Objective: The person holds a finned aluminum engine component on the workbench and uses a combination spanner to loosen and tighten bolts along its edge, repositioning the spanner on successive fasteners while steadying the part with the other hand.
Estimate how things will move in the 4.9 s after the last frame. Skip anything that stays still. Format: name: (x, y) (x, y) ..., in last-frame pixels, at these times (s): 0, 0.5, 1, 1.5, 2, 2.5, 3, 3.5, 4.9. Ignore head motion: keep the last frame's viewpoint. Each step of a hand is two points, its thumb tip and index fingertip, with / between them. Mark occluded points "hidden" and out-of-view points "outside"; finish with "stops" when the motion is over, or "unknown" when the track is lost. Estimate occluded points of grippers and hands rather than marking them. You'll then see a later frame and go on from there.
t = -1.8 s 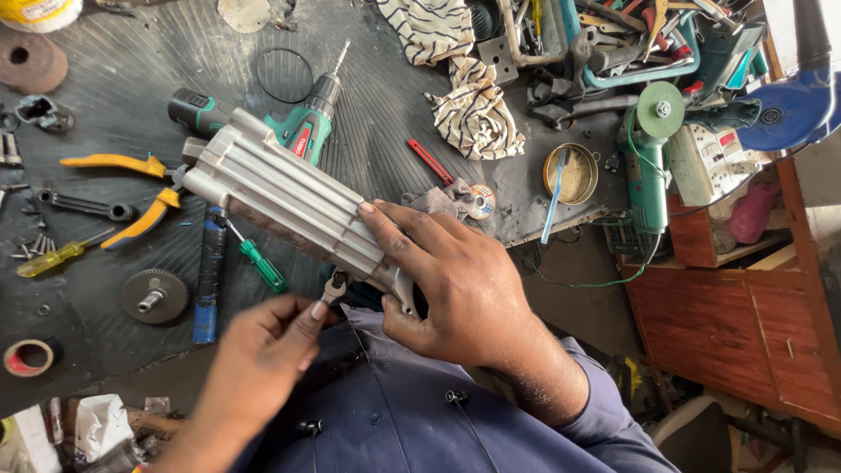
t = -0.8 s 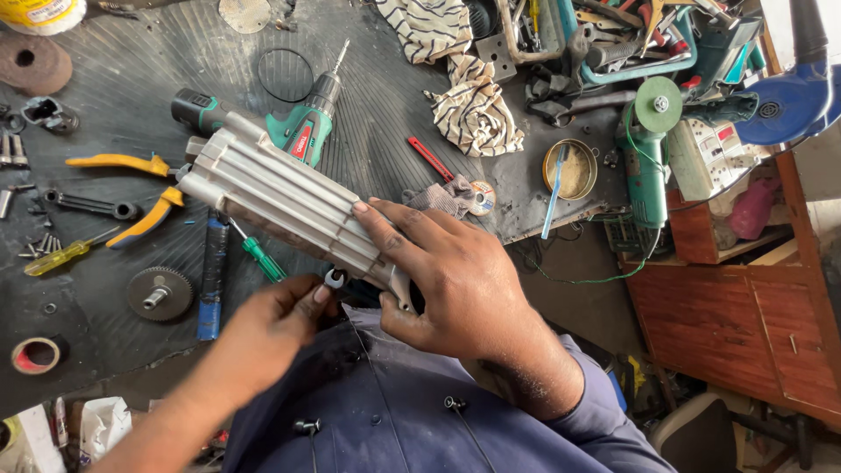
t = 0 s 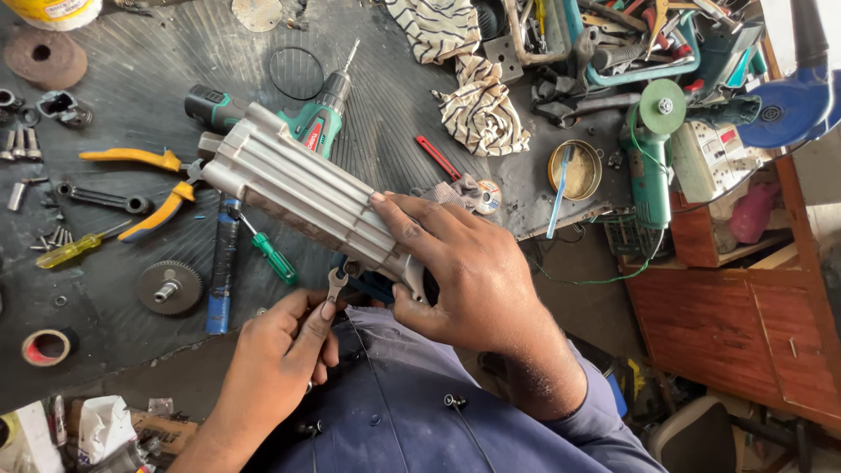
steel combination spanner: (322, 328) (334, 334) (328, 333) (325, 326) (305, 314) (304, 314) (316, 315) (304, 307) (337, 315)
left hand: (330, 310)/(343, 313) (342, 307)/(356, 307) (340, 305)/(351, 318) (338, 303)/(350, 312) (324, 295)/(337, 298) (328, 293)/(339, 306) (333, 292)/(350, 306) (276, 335)/(278, 329) (349, 336)/(342, 298)

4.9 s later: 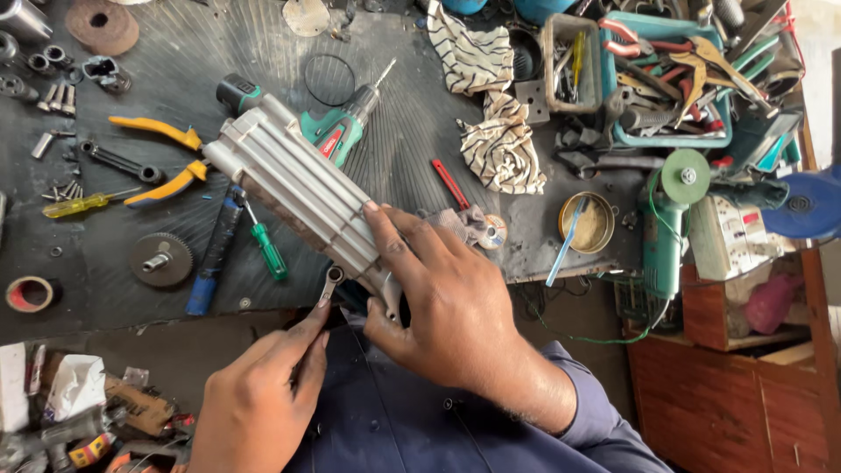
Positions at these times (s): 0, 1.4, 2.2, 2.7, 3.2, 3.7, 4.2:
steel combination spanner: (315, 319) (276, 294) (289, 316) (322, 334) (313, 327) (282, 259) (277, 278)
left hand: (322, 343)/(323, 303) (264, 296)/(267, 293) (272, 338)/(260, 341) (327, 341)/(334, 350) (315, 326)/(329, 352) (261, 266)/(202, 256) (268, 278)/(230, 309)
right hand: (375, 310)/(372, 202) (375, 320)/(361, 215) (382, 312)/(372, 206) (375, 316)/(370, 206) (379, 308)/(368, 203) (380, 306)/(370, 204) (376, 315)/(359, 211)

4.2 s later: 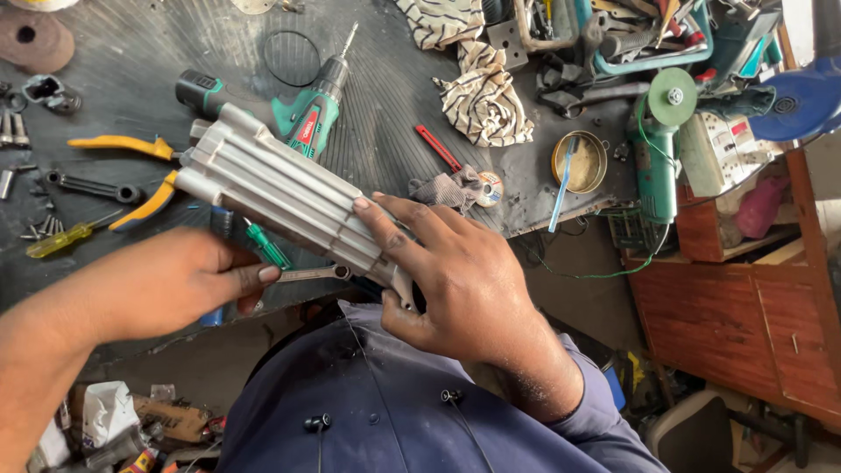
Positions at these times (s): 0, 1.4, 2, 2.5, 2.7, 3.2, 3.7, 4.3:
steel combination spanner: (285, 276) (320, 323) (289, 259) (284, 273) (280, 274) (285, 259) (283, 256) (325, 303)
left hand: (276, 277)/(245, 315) (321, 333)/(331, 347) (288, 251)/(270, 281) (272, 266)/(262, 290) (257, 272)/(245, 294) (264, 241)/(262, 275) (231, 220)/(257, 261) (331, 323)/(337, 317)
right hand: (394, 295)/(359, 195) (396, 289)/(362, 190) (403, 291)/(372, 187) (398, 295)/(363, 196) (394, 293)/(360, 197) (396, 293)/(362, 192) (395, 288)/(368, 184) (396, 281)/(368, 177)

